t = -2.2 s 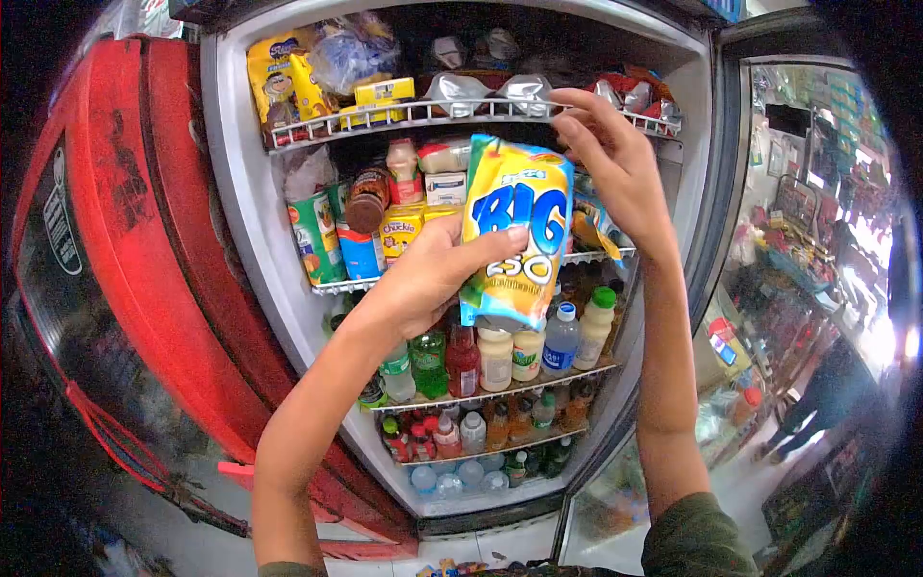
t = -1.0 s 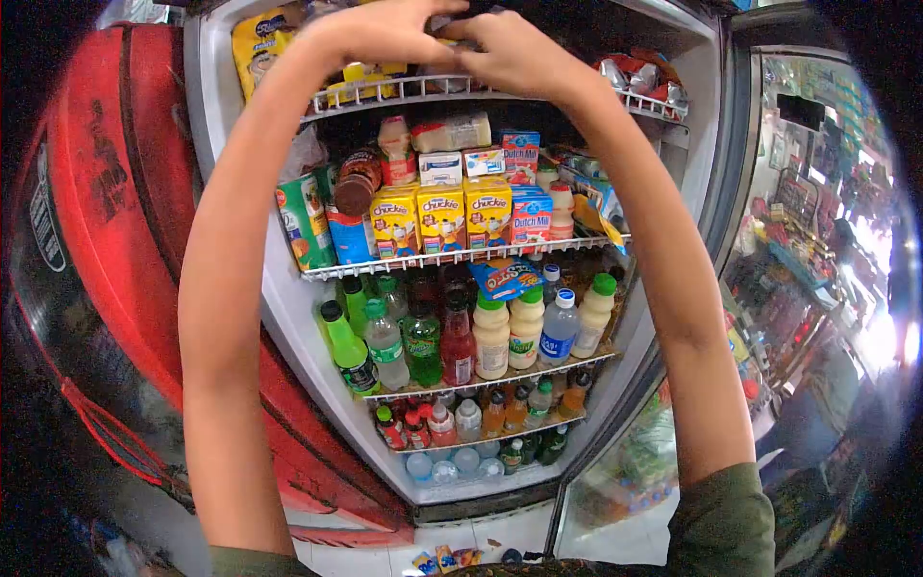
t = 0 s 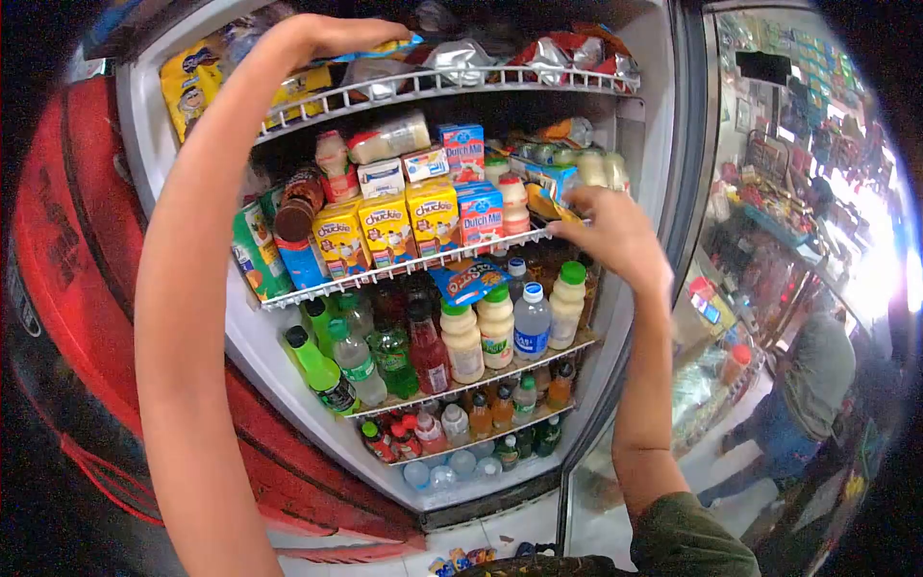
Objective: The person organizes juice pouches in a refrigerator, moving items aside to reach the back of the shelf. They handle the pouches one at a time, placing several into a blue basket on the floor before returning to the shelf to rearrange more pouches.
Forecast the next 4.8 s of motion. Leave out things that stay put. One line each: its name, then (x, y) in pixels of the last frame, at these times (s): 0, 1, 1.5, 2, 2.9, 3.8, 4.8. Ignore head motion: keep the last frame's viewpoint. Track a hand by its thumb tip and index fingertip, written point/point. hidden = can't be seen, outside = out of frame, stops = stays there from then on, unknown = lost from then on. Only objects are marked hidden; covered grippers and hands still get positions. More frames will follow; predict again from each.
orange Big 250 juice pouch: (554, 211) (609, 188) (375, 200) (343, 338) (355, 346) (385, 443) (377, 442)
orange Big 250 juice pouch: (567, 133) (567, 133) (567, 133) (539, 133) (591, 159) (416, 401) (420, 411)
yellow and blue Big 250 juice pouch: (548, 179) (548, 179) (548, 179) (548, 179) (548, 179) (594, 178) (582, 12)
left hand: (405, 42)/(402, 60) (616, 251)/(602, 186) (354, 257)/(382, 228) (364, 418)/(374, 348) (372, 403)/(392, 324) (417, 480)/(404, 417) (419, 475)/(399, 416)
right hand: (562, 212)/(574, 204) (656, 119)/(652, 109) (638, 148)/(630, 145) (538, 144)/(555, 136) (629, 208)/(628, 180) (610, 195)/(618, 178) (545, 16)/outside

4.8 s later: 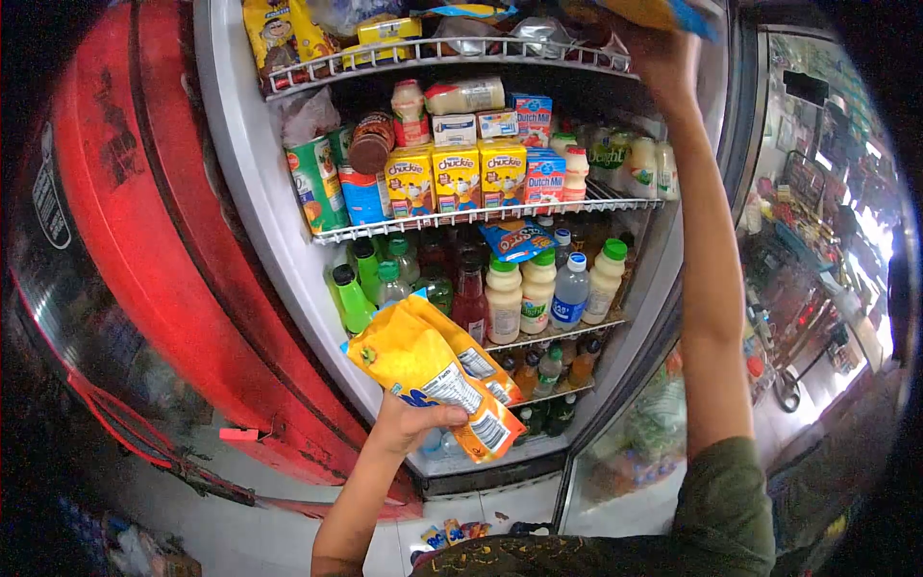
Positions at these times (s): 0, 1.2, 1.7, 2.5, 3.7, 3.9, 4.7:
orange Big 250 juice pouch: (425, 378) (428, 387) (440, 378) (414, 314) (417, 56) (419, 32) outside
orange Big 250 juice pouch: (469, 353) (467, 356) (435, 319) (500, 114) (569, 31) (583, 17) (700, 26)
yellow and blue Big 250 juice pouch: (656, 13) (515, 8) (539, 8) stops
left hand: (463, 415)/(448, 356) (464, 421)/(446, 362) (487, 417)/(468, 342) (411, 270)/(400, 231) outside (467, 20)/(434, 13) outside
right hand: (625, 10)/outside outside/(526, 1) (508, 281)/(463, 229) (561, 47)/(544, 56) (605, 9)/outside (571, 9)/outside (724, 37)/(732, 22)

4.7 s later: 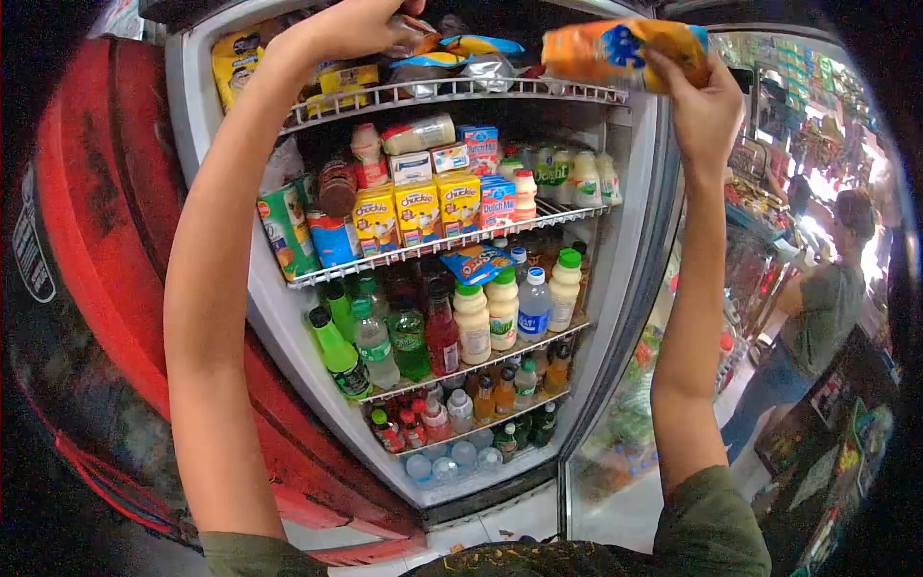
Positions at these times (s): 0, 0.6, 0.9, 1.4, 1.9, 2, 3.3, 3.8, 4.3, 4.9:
orange Big 250 juice pouch: (411, 35) (430, 33) (440, 32) hidden hidden hidden hidden hidden hidden hidden
orange Big 250 juice pouch: (627, 53) (540, 59) (538, 59) hidden hidden hidden hidden hidden hidden hidden
left hand: (433, 33)/(423, 27) (453, 28)/(429, 33) (446, 37)/(429, 16) (477, 204)/(478, 201) outside outside unknown
right hand: (650, 54)/(657, 38) (534, 58)/(539, 54) (558, 60)/(540, 39) (562, 348)/(535, 337) outside outside unknown

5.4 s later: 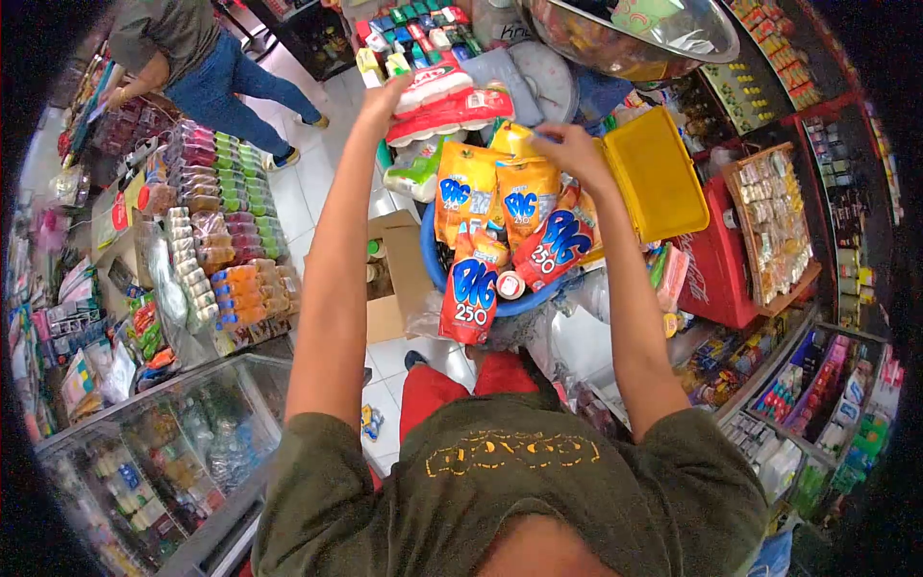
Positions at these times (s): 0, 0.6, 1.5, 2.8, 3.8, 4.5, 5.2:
yellow and blue Big 250 juice pouch: (515, 140) (528, 122) (272, 576) outside hidden hidden hidden
left hand: (413, 72)/(399, 87) (408, 86)/(396, 82) outside/(261, 562) outside outside unknown
right hand: (535, 142)/(544, 130) (547, 120)/(561, 121) outside unknown

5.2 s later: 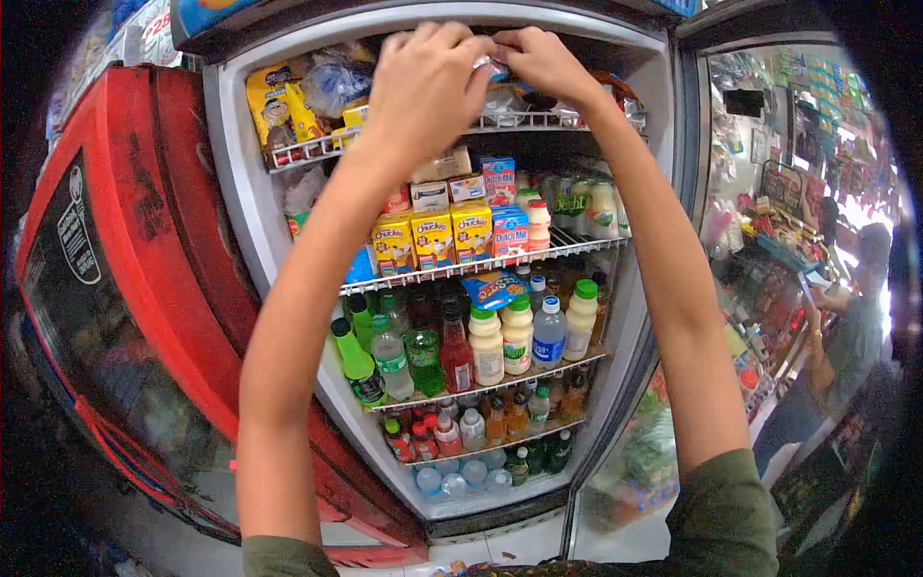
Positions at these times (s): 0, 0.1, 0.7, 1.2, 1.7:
orange Big 250 juice pouch: hidden hidden (562, 84) (551, 86) (610, 70)
left hand: (485, 69)/(490, 39) (467, 70)/(480, 29) (516, 76)/(521, 44) (509, 92)/(506, 80) (599, 105)/(600, 62)
right hand: (486, 50)/(490, 40) (483, 50)/(486, 41) (578, 92)/(558, 73) (577, 91)/(557, 75) (656, 67)/(644, 31)

